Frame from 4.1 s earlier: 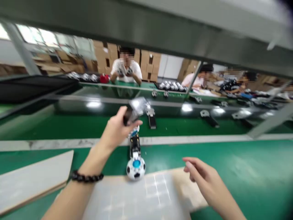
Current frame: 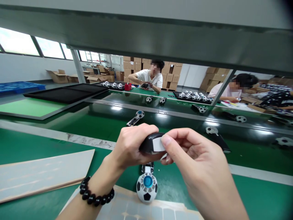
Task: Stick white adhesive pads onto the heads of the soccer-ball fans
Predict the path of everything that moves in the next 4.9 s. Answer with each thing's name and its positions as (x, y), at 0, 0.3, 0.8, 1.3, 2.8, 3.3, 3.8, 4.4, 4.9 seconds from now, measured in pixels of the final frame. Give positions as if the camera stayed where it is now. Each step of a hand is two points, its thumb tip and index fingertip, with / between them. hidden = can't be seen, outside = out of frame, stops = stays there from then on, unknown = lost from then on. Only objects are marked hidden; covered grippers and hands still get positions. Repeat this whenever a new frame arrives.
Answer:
soccer-ball fan with black handle: (151, 144) (151, 144) (151, 144) (151, 147) (198, 133) (198, 133) (196, 129) hidden hidden
soccer-ball fan with black handle: (136, 118) (136, 118) (136, 118) (136, 118) (165, 121) (151, 128) (125, 142) hidden hidden
white adhesive pad: (159, 144) (159, 144) (159, 144) (156, 147) (199, 144) (199, 144) (200, 134) (179, 155) (184, 154)
left hand: (167, 146)/(158, 136) (169, 149)/(158, 135) (170, 151)/(158, 136) (168, 157)/(160, 136) (162, 125)/(163, 124) unknown
right hand: (162, 134)/(161, 145) (163, 134)/(161, 143) (162, 134)/(162, 144) (191, 130)/(182, 137) (225, 191)/(218, 191) (219, 214)/(214, 215) (191, 130)/(194, 128) (163, 165)/(184, 139) (166, 161)/(183, 139)

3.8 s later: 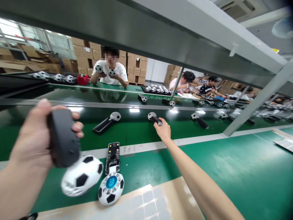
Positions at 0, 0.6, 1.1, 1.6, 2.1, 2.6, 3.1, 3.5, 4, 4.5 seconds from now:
soccer-ball fan with black handle: (155, 119) hidden hidden (99, 137) (108, 136) (115, 135) (111, 145) (110, 148) (111, 148) hidden
soccer-ball fan with black handle: (71, 153) hidden hidden (1, 199) (1, 199) hidden hidden hidden hidden hidden
white adhesive pad: (160, 123) (103, 152) (109, 149) (120, 138) (107, 137) hidden (107, 153) (106, 157) (105, 158) hidden
left hand: (68, 101)/(79, 111) (117, 146)/(128, 129) (120, 146)/(132, 132) (107, 140)/(118, 127) (104, 145)/(120, 130) (116, 140)/(119, 129) (107, 147)/(120, 134) (106, 149)/(120, 135) (106, 150)/(120, 136) unknown
right hand: (154, 121)/(157, 119) (102, 167)/(125, 132) (106, 161)/(122, 132) (115, 147)/(129, 142) (133, 135)/(126, 135) (167, 140)/(160, 158) (129, 135)/(134, 147) (128, 139)/(134, 149) (128, 140)/(134, 151) (124, 145)/(128, 129)

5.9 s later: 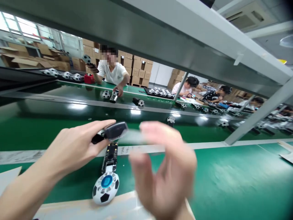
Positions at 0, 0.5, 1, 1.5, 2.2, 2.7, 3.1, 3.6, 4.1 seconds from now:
soccer-ball fan with black handle: (113, 131) (116, 134) (102, 130) (107, 134) (112, 139) stops
white adhesive pad: (133, 137) hidden hidden hidden (109, 141) stops
left hand: (111, 132)/(112, 124) (106, 138)/(115, 126) (94, 139)/(104, 125) (91, 141)/(106, 129) (93, 144)/(111, 132) (92, 144)/(111, 131) (91, 144)/(111, 130) (92, 143)/(111, 130) (94, 142)/(111, 131)
right hand: (141, 144)/(147, 123) (166, 124)/(169, 120) unknown

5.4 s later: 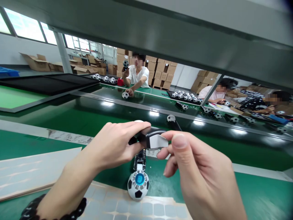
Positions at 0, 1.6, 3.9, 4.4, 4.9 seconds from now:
soccer-ball fan with black handle: (151, 138) (165, 117) (180, 134) stops
soccer-ball fan with black handle: hidden (117, 151) (117, 137) (119, 148) (143, 154)
white adhesive pad: (158, 142) (172, 122) (184, 146) hidden hidden
white adhesive pad: hidden hidden hidden (163, 136) (157, 157)
left hand: (138, 137)/(149, 129) (144, 127)/(141, 113) (129, 127)/(130, 124) (135, 116)/(138, 120) (162, 159)/(158, 144)
right hand: (172, 133)/(158, 145) (158, 125)/(163, 122) unknown

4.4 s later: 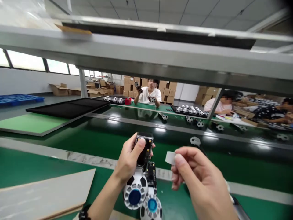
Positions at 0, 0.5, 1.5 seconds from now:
soccer-ball fan with black handle: (140, 168) (157, 172) (156, 175)
white adhesive pad: (171, 158) (168, 176) (166, 178)
left hand: (147, 140)/(149, 142) (172, 178)/(167, 164) (168, 174)/(166, 167)
right hand: (174, 149)/(173, 159) (169, 163)/(169, 176) (168, 162)/(170, 178)

